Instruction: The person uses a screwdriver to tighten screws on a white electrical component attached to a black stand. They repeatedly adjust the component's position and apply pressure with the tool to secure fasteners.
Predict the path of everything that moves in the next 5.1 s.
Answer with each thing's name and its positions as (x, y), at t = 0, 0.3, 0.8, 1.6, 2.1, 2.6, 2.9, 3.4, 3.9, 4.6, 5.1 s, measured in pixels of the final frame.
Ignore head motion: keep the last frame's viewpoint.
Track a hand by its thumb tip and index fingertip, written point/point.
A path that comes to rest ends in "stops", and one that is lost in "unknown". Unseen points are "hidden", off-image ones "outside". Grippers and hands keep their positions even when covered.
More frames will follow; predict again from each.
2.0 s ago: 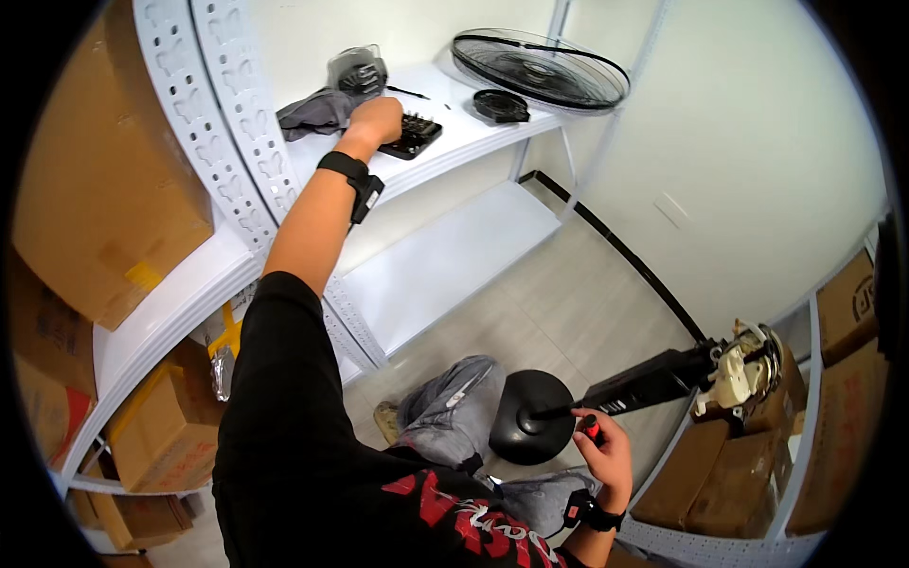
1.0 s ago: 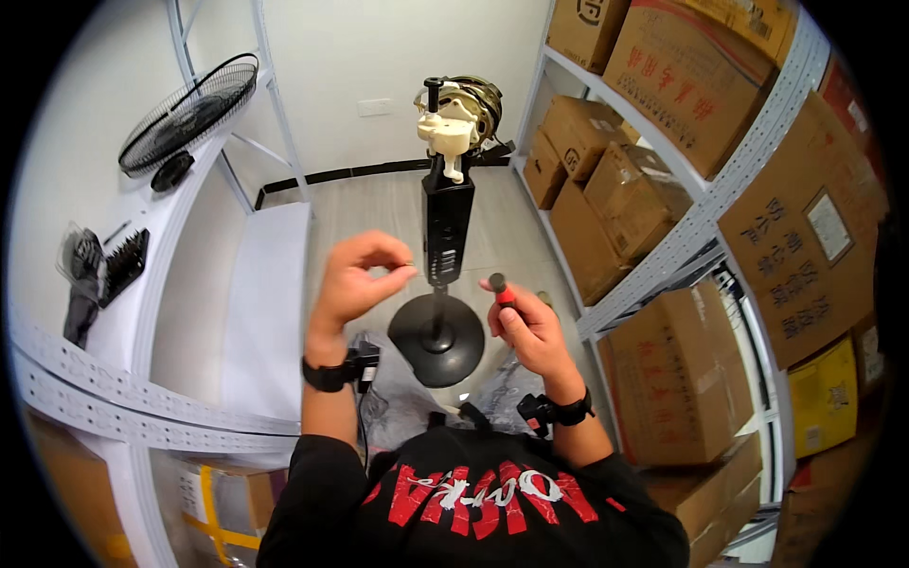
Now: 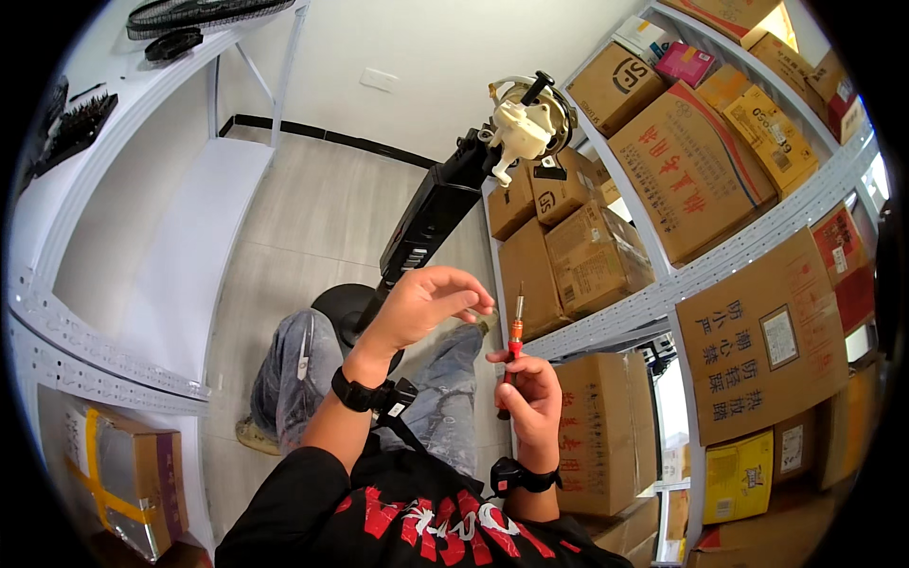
red and black screwdriver: (514, 349) (494, 368) (500, 349) (503, 365) (505, 377) (499, 378) (492, 377) (495, 363) (493, 360) (516, 369) (517, 372)
fan motor head with white gearbox: (528, 124) (528, 124) (528, 124) (528, 124) (528, 124) (528, 124) (528, 124) (528, 124) (528, 124) (532, 167) (526, 164)
small metal screw: hidden hidden (462, 302) (466, 324) (463, 333) (461, 338) (449, 342) (461, 322) (457, 313) (486, 315) (488, 315)
left hand: (474, 295)/(482, 295) (473, 307)/(481, 305) (451, 294)/(462, 297) (463, 317)/(471, 318) (454, 332)/(459, 333) (453, 335)/(459, 335) (439, 341)/(442, 342) (453, 319)/(460, 316) (451, 309)/(461, 307) (490, 198)/(489, 112) (486, 189)/(482, 149)
right hand: (502, 389)/(507, 365) (498, 392)/(498, 363) (504, 372)/(503, 344) (512, 386)/(509, 360) (517, 398)/(513, 371) (512, 396)/(504, 372) (503, 395)/(501, 369) (496, 381)/(498, 361) (500, 376)/(496, 354) (523, 386)/(520, 363) (524, 389)/(520, 367)

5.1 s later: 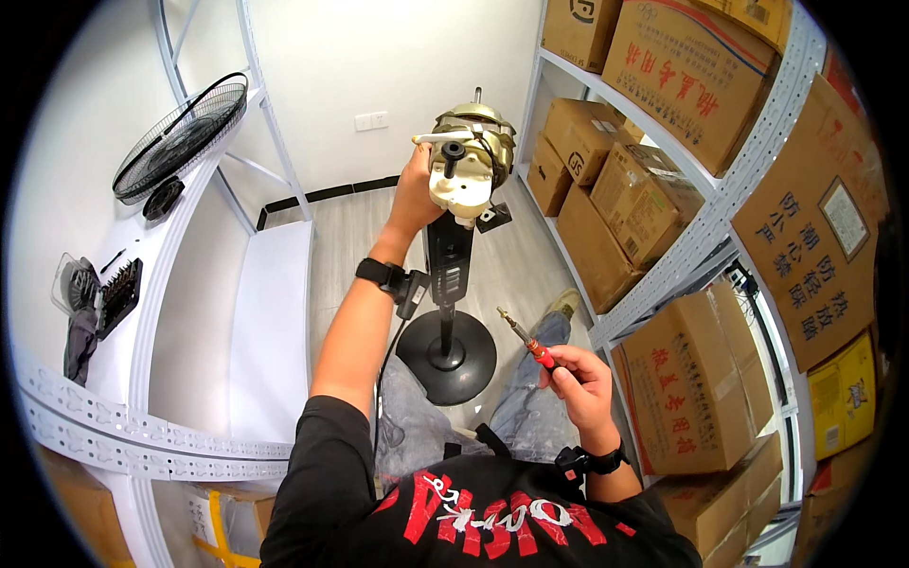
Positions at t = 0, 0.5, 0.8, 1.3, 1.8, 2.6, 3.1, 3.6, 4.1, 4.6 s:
red and black screwdriver: (544, 358) (549, 350) (547, 349) (547, 347) (569, 313) (579, 245) (579, 225) (572, 208) (621, 134) (572, 79)
fan motor head with white gearbox: (469, 159) (441, 116) (445, 126) (445, 125) (462, 127) (470, 158) (476, 159) (492, 140) (492, 120) (471, 102)
small metal screw: (500, 311) (511, 301) (508, 299) (508, 297) (537, 247) (601, 160) (614, 165) (601, 144) (660, 80) (591, 19)
small black wired capacitor: (494, 217) (494, 217) (494, 217) (494, 217) (494, 217) (494, 217) (494, 217) (518, 215) (571, 125) (527, 80)
left hand: (466, 188)/(446, 153) (473, 162)/(454, 150) (463, 172)/(449, 148) (476, 165)/(423, 116) (467, 165)/(416, 118) (481, 182)/(425, 130) (448, 240)/(430, 123) (457, 211)/(466, 108) (468, 194)/(458, 98) (467, 168)/(443, 86)
right hand: (555, 373)/(546, 352) (562, 369)/(553, 346) (557, 366)/(549, 343) (558, 362)/(549, 341) (577, 333)/(572, 308) (562, 269)/(565, 247) (525, 242)/(554, 241) (518, 229)/(548, 225) (565, 137)/(587, 145) (529, 85)/(548, 95)

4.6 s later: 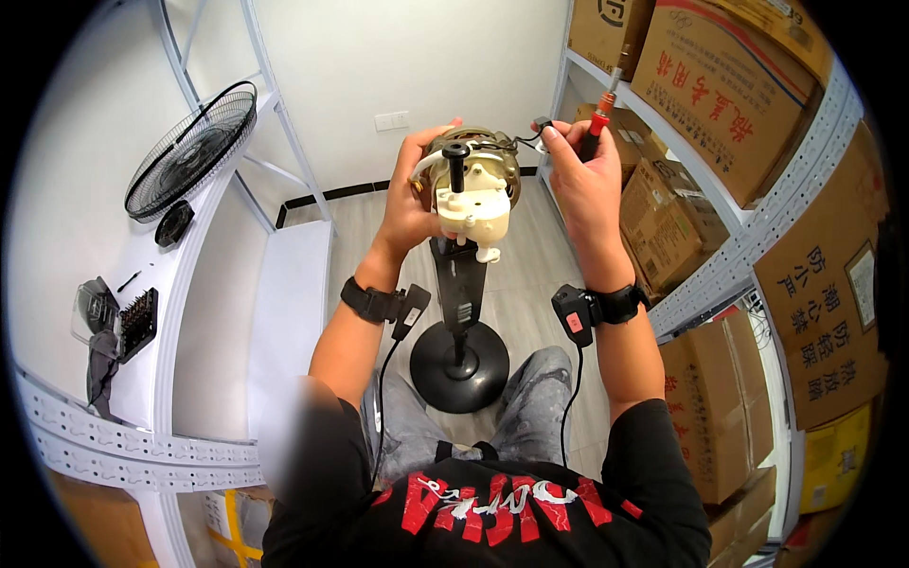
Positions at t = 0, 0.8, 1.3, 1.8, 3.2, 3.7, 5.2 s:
red and black screwdriver: (598, 124) (582, 299) (557, 296) (555, 290) (544, 278) (542, 269) (568, 260)
fan motor head with white gearbox: (472, 186) (450, 174) (461, 178) (473, 186) (467, 189) (471, 187) (509, 177)
small metal screw: (625, 51) (563, 216) (517, 221) (517, 224) hidden hidden hidden
small black wired capacitor: (544, 133) (530, 210) stops
left hand: (474, 228)/(451, 128) (435, 196)/(432, 126) (453, 200)/(443, 121) (471, 219)/(452, 126) (468, 214)/(447, 127) (473, 226)/(449, 126) (478, 238)/(438, 204)
right hand: (548, 130)/(569, 140) (573, 328)/(572, 290) (566, 329)/(568, 289) (569, 323)/(569, 283) (542, 341)/(554, 322) (548, 330)/(561, 310) (593, 299)/(597, 286)

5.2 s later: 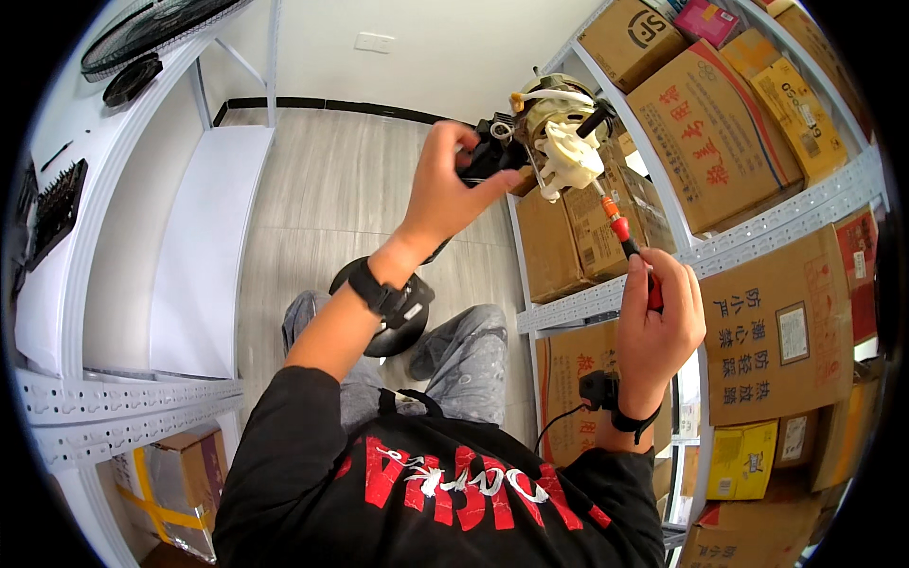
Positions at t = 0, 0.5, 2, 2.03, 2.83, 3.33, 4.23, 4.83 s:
fan motor head with white gearbox: (564, 136) (563, 133) (538, 132) stops
left hand: (510, 180)/(476, 132) (538, 185)/(561, 187) (515, 188)/(531, 191) stops
right hand: (633, 268)/(645, 259) (635, 268)/(648, 255) (607, 273)/(626, 241) (603, 279)/(620, 246) (596, 293)/(612, 268) (591, 294)/(603, 264) (611, 274)/(626, 244) (597, 281)/(615, 252)

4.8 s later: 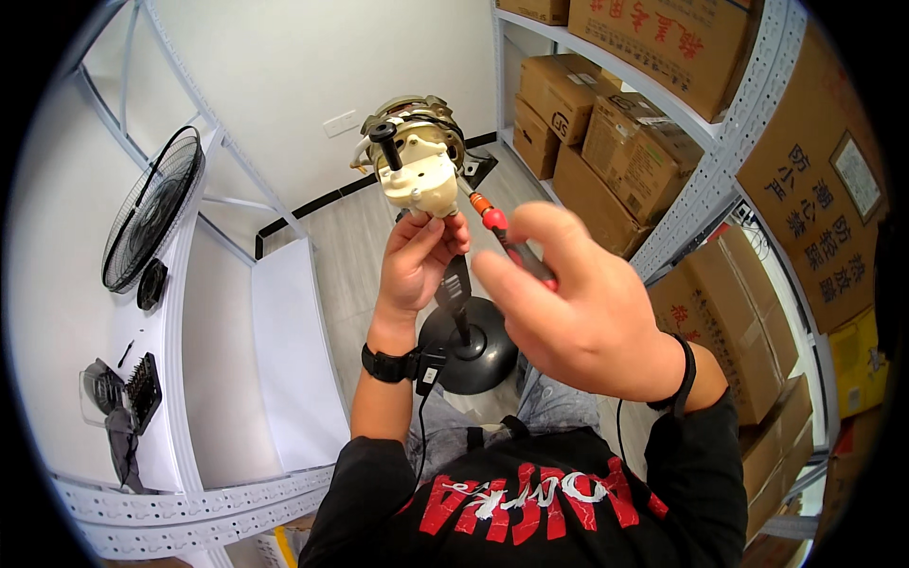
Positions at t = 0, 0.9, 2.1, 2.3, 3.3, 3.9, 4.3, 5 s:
red and black screwdriver: (496, 222) (494, 218) (498, 218) (498, 206) (496, 205) (497, 206) (495, 221) (495, 203)
right hand: (524, 284)/(501, 253) (538, 290)/(515, 261) (528, 280)/(510, 247) (535, 268)/(524, 242) (547, 251)/(529, 226) (547, 248)/(531, 227) (526, 290)/(506, 264) (544, 258)/(525, 236)

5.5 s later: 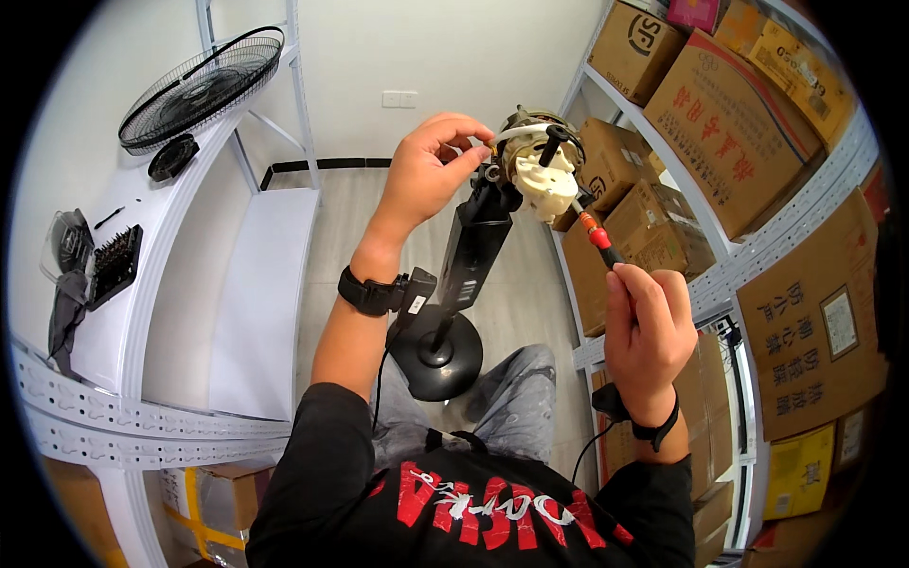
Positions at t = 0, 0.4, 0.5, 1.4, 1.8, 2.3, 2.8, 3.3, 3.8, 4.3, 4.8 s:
red and black screwdriver: (601, 240) (601, 246) (603, 247) (619, 254) (614, 255) (605, 243) (604, 245) (611, 253) (628, 253) (624, 269) (631, 278)
fan motor head with white gearbox: (541, 165) (542, 166) (541, 166) (545, 170) (544, 170) (544, 169) (544, 167) (548, 174) (542, 178) (542, 199) (545, 205)
left hand: (483, 150)/(489, 136) (482, 167)/(487, 158) (487, 170)/(491, 159) (485, 152)/(489, 146) (482, 168)/(485, 158) (481, 167)/(489, 159) (485, 177)/(492, 162) (494, 187)/(497, 175) (492, 181)/(493, 171) (499, 208)/(502, 198) (499, 207)/(499, 196)
right hand: (613, 281)/(622, 271) (610, 290)/(617, 269) (617, 289)/(620, 272) (633, 293)/(642, 282) (626, 295)/(639, 281) (625, 290)/(619, 276) (620, 284)/(623, 277) (620, 292)/(650, 273) (648, 287)/(676, 275) (647, 294)/(678, 295) (650, 305)/(682, 304)

